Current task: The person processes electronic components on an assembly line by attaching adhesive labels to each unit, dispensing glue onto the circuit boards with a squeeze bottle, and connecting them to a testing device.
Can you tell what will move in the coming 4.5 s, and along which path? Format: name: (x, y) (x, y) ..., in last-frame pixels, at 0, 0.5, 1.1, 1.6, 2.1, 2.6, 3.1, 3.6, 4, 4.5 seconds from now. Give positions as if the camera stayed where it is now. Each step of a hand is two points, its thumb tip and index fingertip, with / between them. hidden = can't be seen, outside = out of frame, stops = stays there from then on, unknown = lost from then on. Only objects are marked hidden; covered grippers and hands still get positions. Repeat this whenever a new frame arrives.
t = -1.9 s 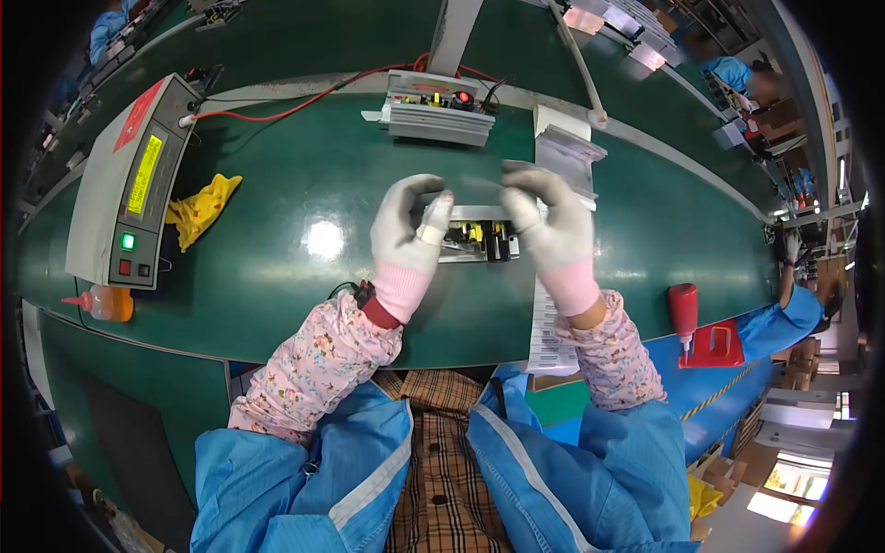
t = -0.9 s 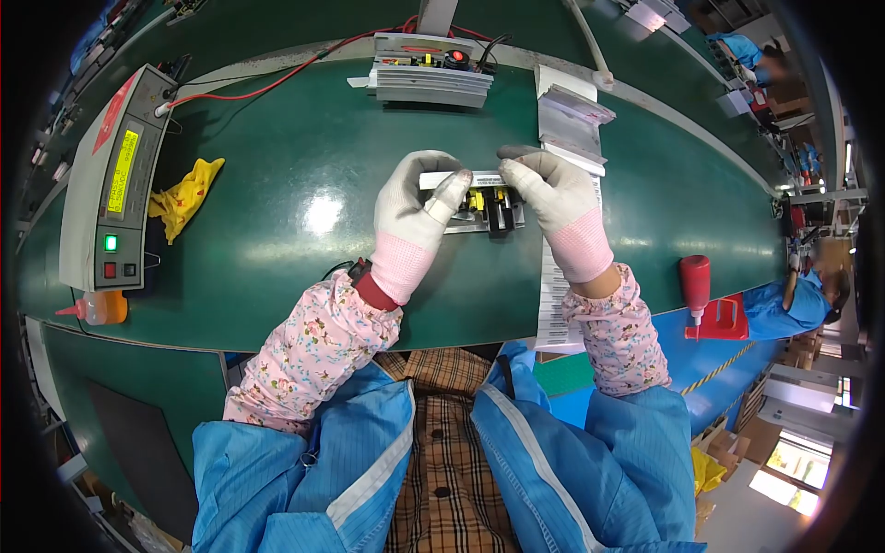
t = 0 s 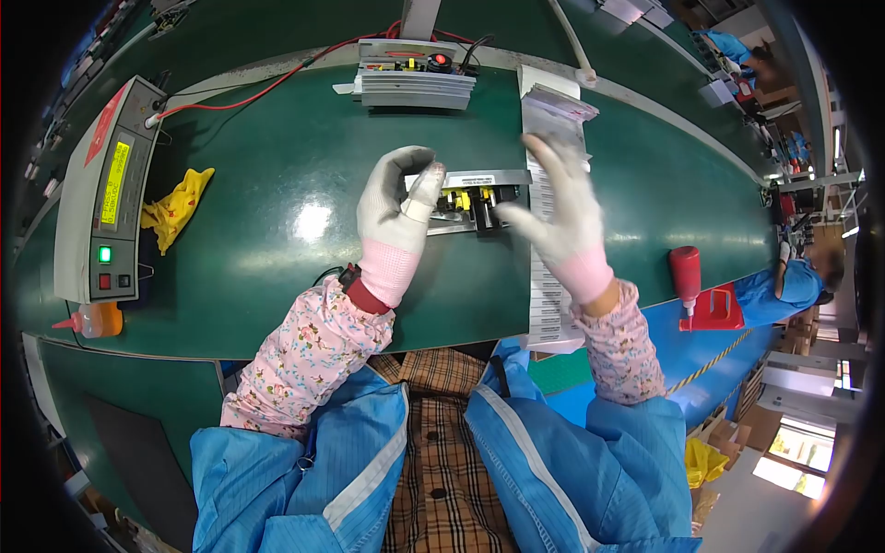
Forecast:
circuit board in aluminium housing: (467, 202) (487, 176) (473, 165) (474, 167) (479, 172) (477, 173) (466, 168) (469, 170) (473, 169) (458, 199)
red glue squeeze bottle: (686, 272) (686, 272) (701, 248) (600, 248) (591, 249) (590, 249) (645, 267) (616, 260) (617, 257) (694, 261)
small white adhesive label: (473, 180) hidden hidden (506, 139) (514, 150) (513, 150) hidden hidden hidden hidden
left hand: (441, 174)/(429, 158) (480, 223)/(483, 188) (469, 216)/(466, 178) (473, 227)/(472, 195) (477, 230)/(475, 201) (478, 231)/(464, 190) (462, 201)/(461, 175) (461, 197)/(467, 183) (458, 197)/(464, 174) (442, 256)/(462, 173)
right hand: (522, 193)/(531, 151) (550, 197)/(545, 156) (684, 255)/(690, 246) (545, 277)/(615, 200) (542, 275)/(608, 212) (543, 270)/(611, 210) (636, 280)/(639, 230) (580, 274)/(627, 224) (586, 270)/(624, 223) (702, 286)/(672, 220)

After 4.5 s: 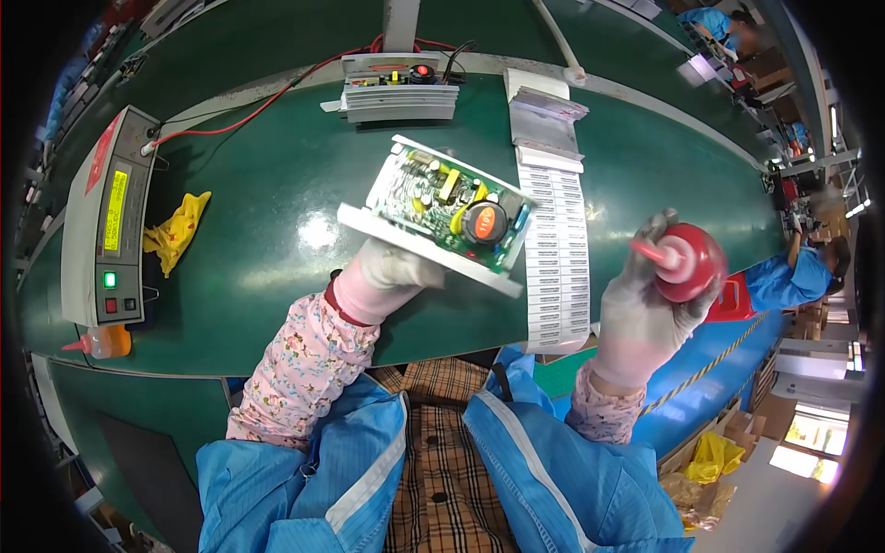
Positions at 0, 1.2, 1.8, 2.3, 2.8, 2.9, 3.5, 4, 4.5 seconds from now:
circuit board in aluminium housing: (442, 212) (440, 210) (434, 246) (447, 263) (456, 247) (460, 239) (444, 242) stops
red glue squeeze bottle: (686, 261) (671, 258) (639, 220) (642, 212) (692, 210) (694, 234) (686, 276) stops
circuit board in aluminium housing: (400, 87) (400, 87) (400, 87) (400, 87) (400, 87) (400, 87) (400, 87) (404, 78) (307, 28)
black test lead: (452, 61) (452, 61) (452, 61) (452, 61) (452, 61) (452, 61) (452, 61) (453, 51) (487, 117)
left hand: (428, 270)/(446, 184) (413, 252)/(439, 199) (404, 185)/(472, 206) (420, 203)/(485, 230) (434, 204)/(466, 212) (435, 194)/(462, 196) (401, 206)/(375, 177) (428, 96)/(422, 61) (311, 53)/(295, 22)
right hand: (699, 284)/(665, 218) (639, 258)/(685, 227) (624, 242)/(630, 188) (619, 238)/(629, 179) (690, 208)/(680, 199) (690, 235)/(686, 229) (624, 202)/(637, 180) (449, 65)/(459, 69) (472, 135)/(478, 132)

